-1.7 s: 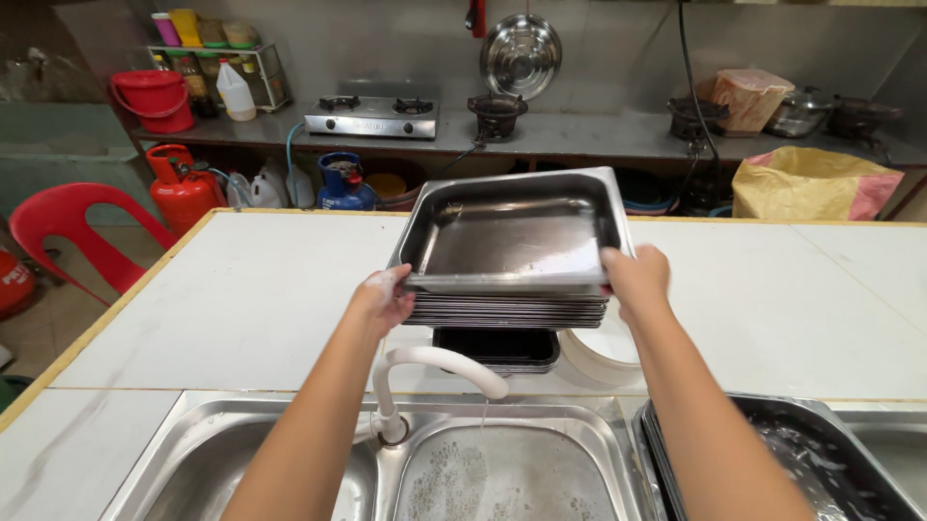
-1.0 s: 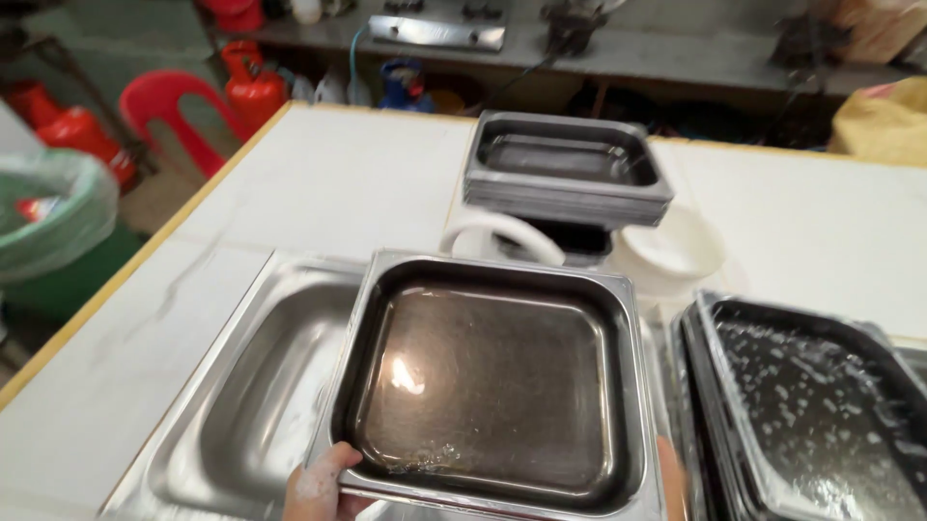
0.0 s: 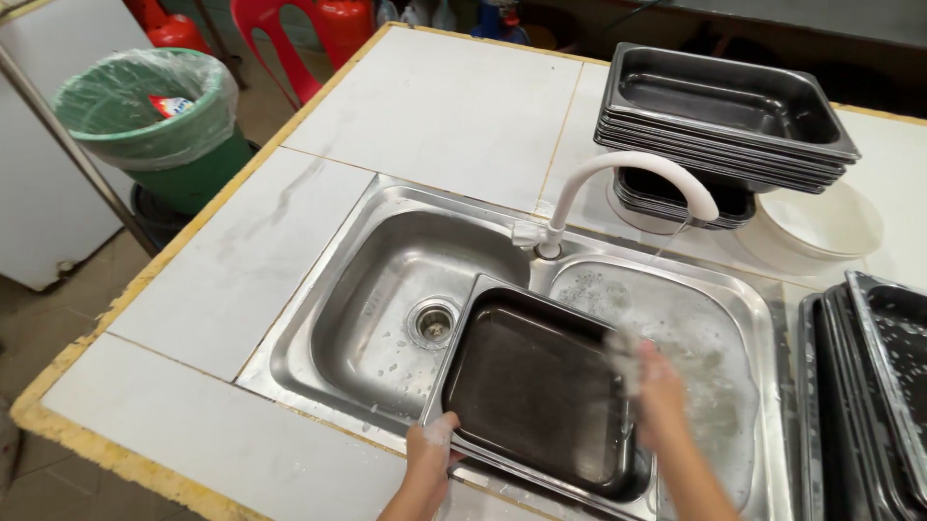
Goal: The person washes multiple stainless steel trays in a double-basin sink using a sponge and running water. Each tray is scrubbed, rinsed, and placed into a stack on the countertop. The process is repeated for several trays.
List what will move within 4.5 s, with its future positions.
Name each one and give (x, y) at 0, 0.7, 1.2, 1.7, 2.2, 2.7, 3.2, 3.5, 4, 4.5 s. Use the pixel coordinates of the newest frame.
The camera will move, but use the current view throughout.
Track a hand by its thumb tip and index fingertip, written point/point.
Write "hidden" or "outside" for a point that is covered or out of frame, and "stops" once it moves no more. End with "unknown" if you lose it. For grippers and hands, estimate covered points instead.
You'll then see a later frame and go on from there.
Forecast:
stainless steel tray: (539, 398) (561, 395) (565, 397) (546, 396) (549, 399) (547, 405) (533, 397) (533, 397) (544, 387) (549, 392)
soapy gray sponge pad: (626, 362) (488, 306) (471, 331) (568, 326) (508, 314) (631, 361) (631, 405) (623, 477) (440, 466) (563, 432)
left hand: (456, 416)/(455, 419) (462, 415)/(463, 408) (462, 414)/(467, 404) (446, 412)/(450, 412) (449, 397)/(454, 387) (450, 397)/(454, 390) (442, 399)/(447, 395) (448, 399)/(454, 394) (448, 402)/(447, 401) (457, 398)/(448, 386)
right hand: (649, 346)/(636, 352) (475, 316)/(483, 301) (463, 347)/(468, 332) (583, 316)/(589, 319) (517, 307)/(521, 300) (646, 331)/(655, 339) (644, 387)/(653, 383) (627, 486)/(632, 462) (446, 440)/(452, 436) (564, 457)/(557, 431)

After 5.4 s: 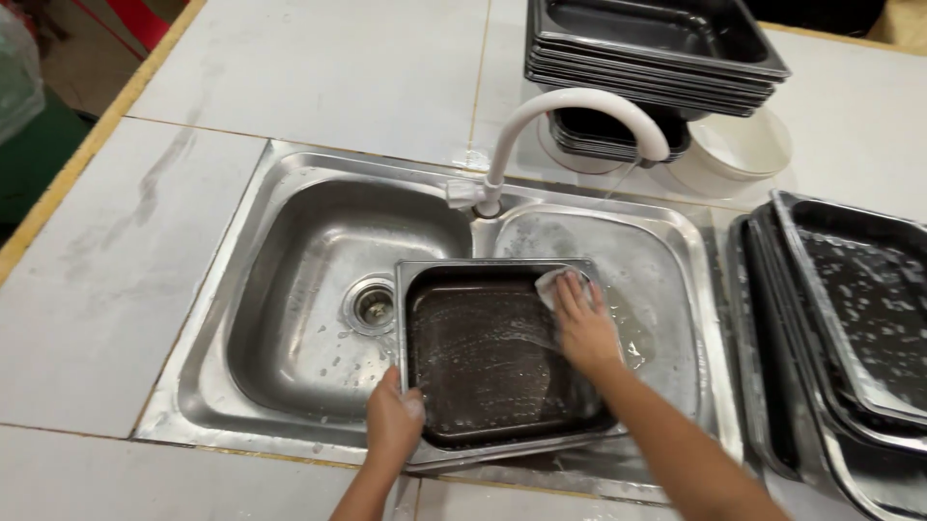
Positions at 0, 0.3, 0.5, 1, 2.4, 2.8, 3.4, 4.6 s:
stainless steel tray: (504, 359) (502, 357) (506, 356) (506, 354) (568, 394) (570, 339) (552, 337) (579, 345)
soapy gray sponge pad: (559, 289) (582, 378) (520, 408) (528, 291) (718, 359) (651, 372) (593, 307) (687, 285)
left hand: (412, 392)/(406, 373) (412, 394)/(408, 393) (418, 382)/(411, 389) (408, 400)/(396, 395) (462, 343)/(440, 369) (477, 236)/(459, 287) (491, 234)/(484, 282) (483, 284)/(471, 313)
right hand: (562, 325)/(558, 289) (589, 396)/(587, 386) (542, 416)/(543, 423) (505, 314)/(524, 275) (675, 373)/(729, 349) (655, 369)/(659, 365) (589, 307)/(597, 265) (696, 254)/(670, 249)

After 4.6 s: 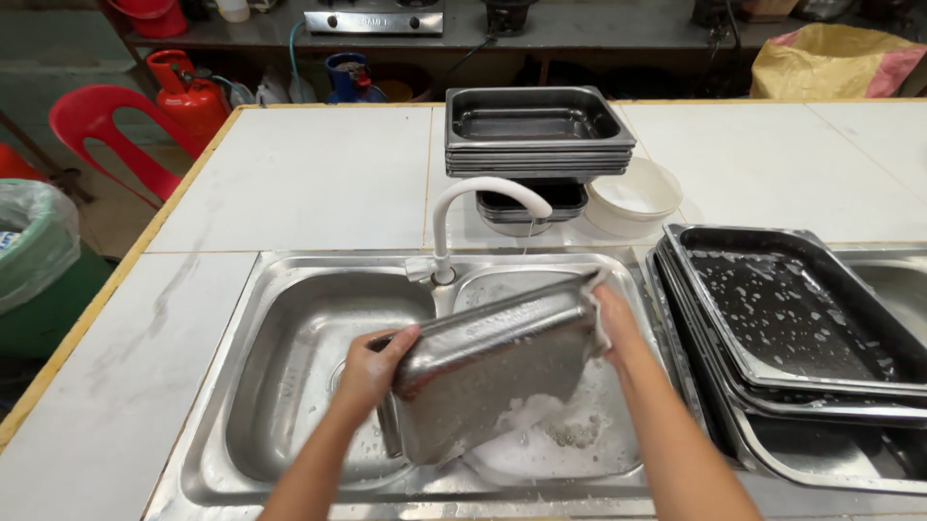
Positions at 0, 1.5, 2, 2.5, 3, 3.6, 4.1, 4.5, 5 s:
stainless steel tray: (495, 369) (430, 381) (406, 407) (411, 400) (401, 409) (389, 419) (421, 374) (457, 366) (580, 328)
soapy gray sponge pad: (595, 311) (412, 281) (522, 350) (320, 416) (328, 455) (468, 348) (547, 394) (563, 409) (591, 402)
left hand: (409, 330)/(407, 356) (331, 364)/(332, 395) (291, 404)/(318, 430) (312, 408)/(330, 409) (295, 423)/(325, 436) (281, 440)/(303, 440) (331, 414)/(364, 415) (364, 403)/(398, 404) (587, 428)/(547, 389)
right hand: (594, 285)/(577, 285) (430, 292)/(417, 281) (526, 335)/(523, 339) (332, 431)/(327, 386) (351, 470)/(339, 434) (464, 328)/(463, 328) (546, 380)/(544, 370) (579, 384)/(566, 374) (598, 369)/(580, 376)

